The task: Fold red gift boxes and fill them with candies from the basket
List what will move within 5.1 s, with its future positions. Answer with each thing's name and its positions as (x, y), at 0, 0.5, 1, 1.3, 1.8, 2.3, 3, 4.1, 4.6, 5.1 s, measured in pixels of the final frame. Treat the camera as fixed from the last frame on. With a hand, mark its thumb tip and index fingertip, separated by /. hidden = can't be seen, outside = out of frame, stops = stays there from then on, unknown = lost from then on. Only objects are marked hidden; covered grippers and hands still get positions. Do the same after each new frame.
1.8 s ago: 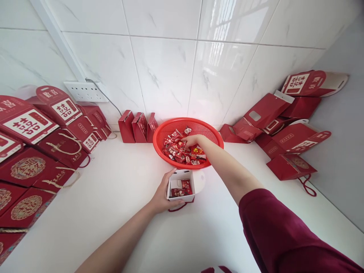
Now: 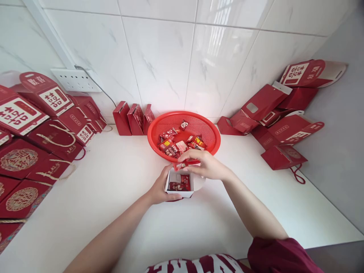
small red gift box with cord handles: (180, 184) (183, 194) (186, 203) (187, 203) (185, 202) (176, 195) (104, 166) (101, 136) (107, 128) (106, 120)
red wrapped candy: (188, 163) (191, 191) (191, 191) hidden hidden hidden hidden hidden hidden hidden
left hand: (181, 199)/(177, 165) (161, 186)/(166, 176) (176, 213)/(178, 180) (173, 193)/(173, 176) (173, 200)/(181, 191) (184, 206)/(178, 183) (114, 165)/(105, 157) (104, 132)/(98, 127) (111, 122)/(109, 118) (113, 105)/(107, 102)
right hand: (186, 169)/(180, 162) (216, 183)/(214, 186) (215, 199)/(206, 186) (214, 229)/(194, 195) (195, 197)/(193, 187) (195, 203)/(190, 181) (193, 193)/(190, 180) (188, 193)/(184, 183) (188, 193)/(183, 183) (188, 189)/(183, 182)

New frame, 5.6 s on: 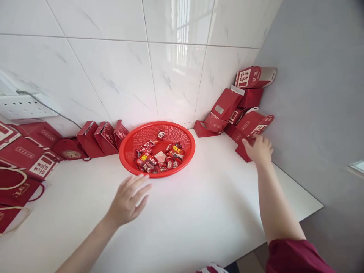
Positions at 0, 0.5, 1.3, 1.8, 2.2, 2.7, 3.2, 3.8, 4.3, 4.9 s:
small red gift box with cord handles: (249, 149) (189, 195) (166, 203) (167, 198) (167, 200) (167, 201) (171, 211) (167, 217) (166, 218) (161, 209)
left hand: (142, 194)/(150, 185) (159, 205)/(160, 188) (149, 211)/(157, 203) (147, 217)/(158, 212) (156, 218)/(160, 213) (159, 219)/(161, 219) (161, 231)/(163, 234) (167, 239)/(158, 196) (167, 243)/(160, 194) (160, 230)/(152, 188)
right hand: (243, 141)/(252, 137) (205, 208)/(200, 186) (174, 218)/(168, 206) (174, 218)/(164, 212) (170, 224)/(162, 215) (169, 220)/(161, 216) (179, 211)/(170, 194) (174, 209)/(167, 192) (170, 233)/(167, 222) (180, 209)/(171, 206)

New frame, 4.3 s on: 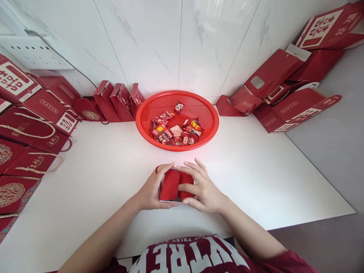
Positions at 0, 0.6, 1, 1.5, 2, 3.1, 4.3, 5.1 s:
small red gift box with cord handles: (176, 186) (172, 177) (172, 175) (173, 176) (171, 181) (175, 188) (171, 166) (171, 165)
left hand: (177, 207)/(174, 165) (171, 195)/(166, 158) (157, 178)/(156, 157) (167, 188)/(175, 178) (156, 172)/(158, 160) (168, 212)/(174, 164) (170, 181)/(164, 150) (171, 181)/(165, 150)
right hand: (183, 201)/(179, 190) (193, 181)/(184, 177) (187, 186)/(184, 184) (182, 191)/(180, 189) (183, 197)/(181, 191) (186, 205)/(179, 172) (170, 128)/(172, 126) (179, 136)/(181, 135)

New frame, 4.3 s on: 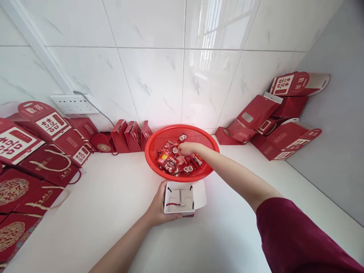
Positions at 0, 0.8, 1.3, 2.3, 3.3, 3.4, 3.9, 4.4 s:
small red gift box with cord handles: (180, 199) (181, 198) (181, 199) (181, 201) (181, 202) (184, 205) (185, 213) (185, 213)
dark red candy packet: hidden (182, 159) (188, 212) stops
red candy packet with white label: hidden hidden hidden hidden (192, 175) (192, 175) (193, 178) (186, 184)
left hand: (181, 217)/(173, 181) (181, 216)/(174, 181) (183, 217)/(175, 181) (182, 218)/(174, 180) (181, 220)/(175, 181) (173, 217)/(174, 182) (185, 188)/(186, 172) (178, 187)/(181, 182)
right hand: (178, 158)/(179, 156) (187, 166)/(188, 165) (194, 160)/(187, 162) (192, 166)/(192, 160) (195, 178)/(190, 175) (196, 179)/(189, 175) (193, 185)/(191, 176) (193, 189)/(190, 182)

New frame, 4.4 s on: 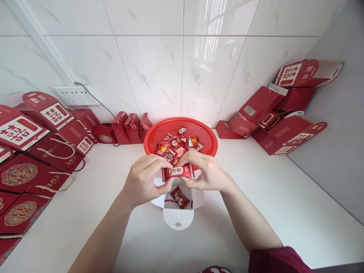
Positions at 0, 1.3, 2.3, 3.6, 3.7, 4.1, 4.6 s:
red candy packet with white label: (177, 172) (172, 202) stops
small red and orange candy: hidden (199, 153) (188, 207) stops
left hand: (170, 175)/(172, 170) (170, 192)/(172, 192) (157, 183)/(165, 177) (148, 186)/(145, 196) (147, 185)/(145, 195) (147, 185)/(145, 195) (157, 201)/(162, 188)
right hand: (184, 177)/(180, 170) (202, 158)/(199, 157) (197, 174)/(190, 173) (211, 186)/(209, 183) (213, 185)/(211, 182) (214, 183)/(213, 183) (204, 212)/(198, 186)

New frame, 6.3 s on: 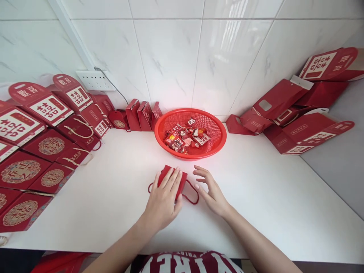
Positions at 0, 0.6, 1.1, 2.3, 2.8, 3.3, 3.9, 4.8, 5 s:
small red gift box with cord handles: (172, 183) (117, 144) (116, 131) (117, 127) stops
tall red gift box with rounded flaps: (313, 131) (313, 131) (313, 131) (313, 131) (313, 131) (309, 127) (216, 201) (189, 186) (189, 189)
left hand: (179, 194)/(184, 172) (123, 141)/(120, 132) (118, 126)/(116, 120) (123, 122)/(118, 116) (146, 129)/(145, 120) (176, 184)/(185, 174) (174, 176)/(180, 170) (171, 186)/(185, 175) (172, 191)/(185, 173)
right hand: (197, 185)/(193, 173) (195, 187)/(190, 175) (196, 185)/(190, 178) (207, 172)/(201, 171) (286, 138)/(285, 134) (334, 102)/(314, 111) (228, 173)/(227, 182) (207, 178)/(200, 175) (203, 178)/(202, 173)

